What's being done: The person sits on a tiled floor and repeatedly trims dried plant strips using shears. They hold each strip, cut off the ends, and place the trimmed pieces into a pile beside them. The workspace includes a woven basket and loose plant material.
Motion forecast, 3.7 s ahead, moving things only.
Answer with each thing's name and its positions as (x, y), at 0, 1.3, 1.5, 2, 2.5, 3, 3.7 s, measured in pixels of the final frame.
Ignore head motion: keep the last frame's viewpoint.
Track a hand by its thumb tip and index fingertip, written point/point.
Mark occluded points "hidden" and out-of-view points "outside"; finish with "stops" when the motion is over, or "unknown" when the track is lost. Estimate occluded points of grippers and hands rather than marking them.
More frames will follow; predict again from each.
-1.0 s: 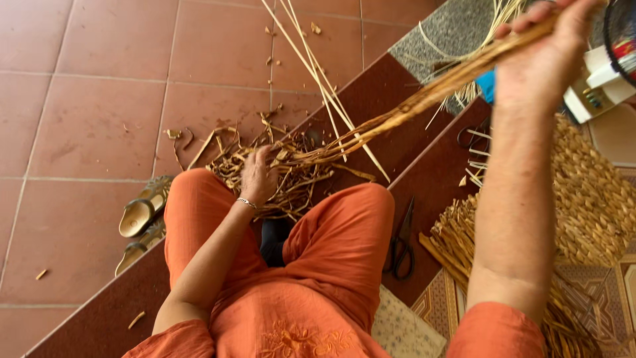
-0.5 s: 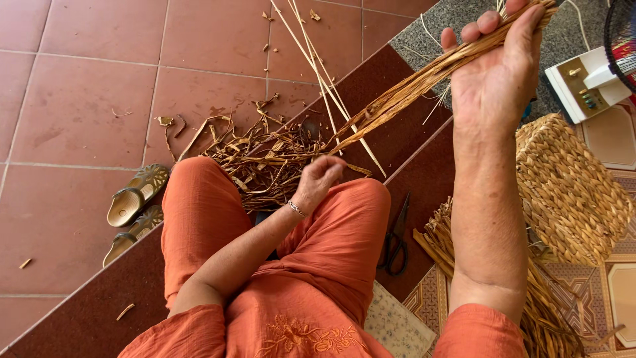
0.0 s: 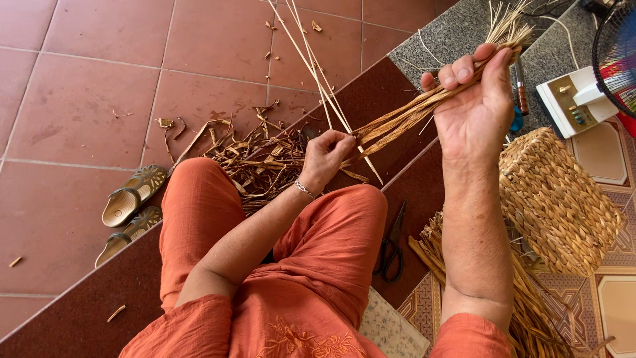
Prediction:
bunch of dried plant strips: (433, 97) (461, 87) (477, 103) (432, 131) (379, 163) (316, 202) (322, 208)
left hand: (352, 140)/(352, 143) (245, 185)/(229, 186) (230, 189)/(216, 188) (252, 165)/(251, 160) (317, 131)/(375, 144) (254, 102)/(261, 115) (250, 123)/(262, 126)

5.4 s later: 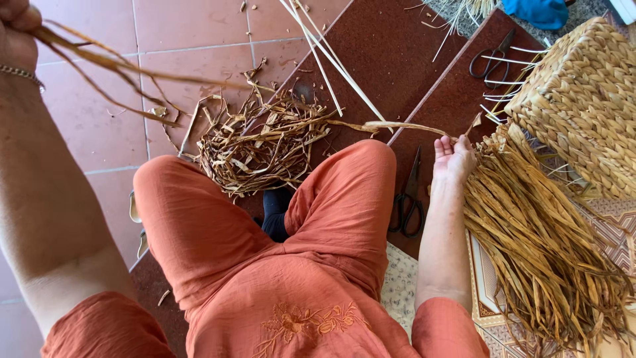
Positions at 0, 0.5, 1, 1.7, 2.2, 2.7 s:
bunch of dried plant strips: hidden (131, 91) (227, 68) (236, 71) (258, 92) (264, 86)
large black shears: (408, 199) (408, 199) (410, 190) (387, 171) (282, 140) (294, 115)
single dried plant strip: (407, 126) (357, 109) (347, 105) stops
right hand: (462, 139)/(461, 135) (417, 106)/(425, 93) (402, 214)/(422, 201) (407, 204)/(371, 173) (307, 150)/(274, 135) (305, 125)/(285, 122)

